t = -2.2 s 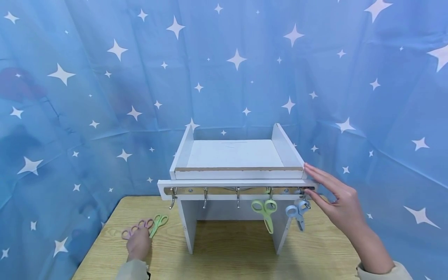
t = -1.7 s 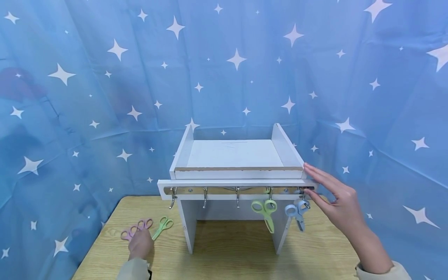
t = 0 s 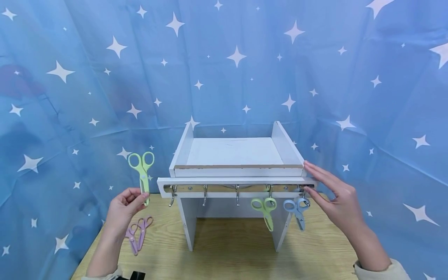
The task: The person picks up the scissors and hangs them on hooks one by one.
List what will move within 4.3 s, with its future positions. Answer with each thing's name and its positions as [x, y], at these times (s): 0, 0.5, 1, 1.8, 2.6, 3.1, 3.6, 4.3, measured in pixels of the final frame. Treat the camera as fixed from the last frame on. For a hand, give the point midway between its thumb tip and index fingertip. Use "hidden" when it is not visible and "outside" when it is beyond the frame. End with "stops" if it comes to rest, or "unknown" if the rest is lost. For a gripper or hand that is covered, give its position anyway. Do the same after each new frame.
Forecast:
large green scissors: [143, 173] [141, 171] [170, 183] [222, 210] [226, 218] [227, 218] [227, 219] [234, 209]
left hand: [152, 194] [152, 197] [177, 210] [222, 237] [227, 244] stops

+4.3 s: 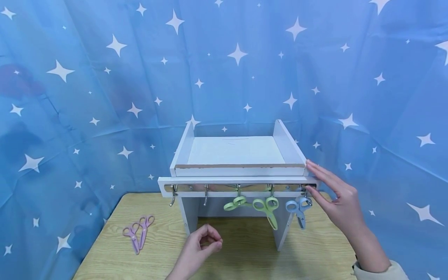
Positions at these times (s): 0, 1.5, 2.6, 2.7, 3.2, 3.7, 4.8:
large pink scissors: [145, 229] [145, 229] [145, 228] [145, 228] [153, 225] [151, 220] [140, 178]
left hand: [227, 242] [162, 234] [147, 241] [147, 241] [152, 245] [156, 234] [149, 199]

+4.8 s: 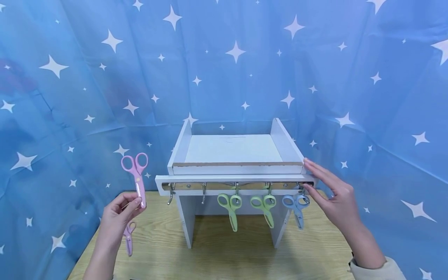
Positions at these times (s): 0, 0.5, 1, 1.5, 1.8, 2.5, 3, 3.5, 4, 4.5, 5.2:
large pink scissors: [137, 177] [149, 181] [176, 198] [194, 209] [196, 212] [193, 214] [203, 209] stops
left hand: [146, 198] [155, 205] [178, 221] [194, 232] [195, 233] [196, 236] [195, 235] [180, 231] [163, 227] [141, 233] [132, 248]

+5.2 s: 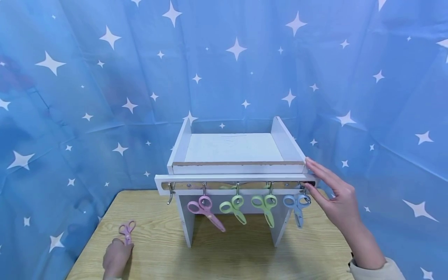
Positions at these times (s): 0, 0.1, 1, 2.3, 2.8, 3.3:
small pink scissors: [127, 233] [128, 234] [132, 232] [128, 191] [152, 211] [165, 218]
left hand: [131, 248] [132, 248] [138, 246] [140, 206] [153, 226] [166, 233]

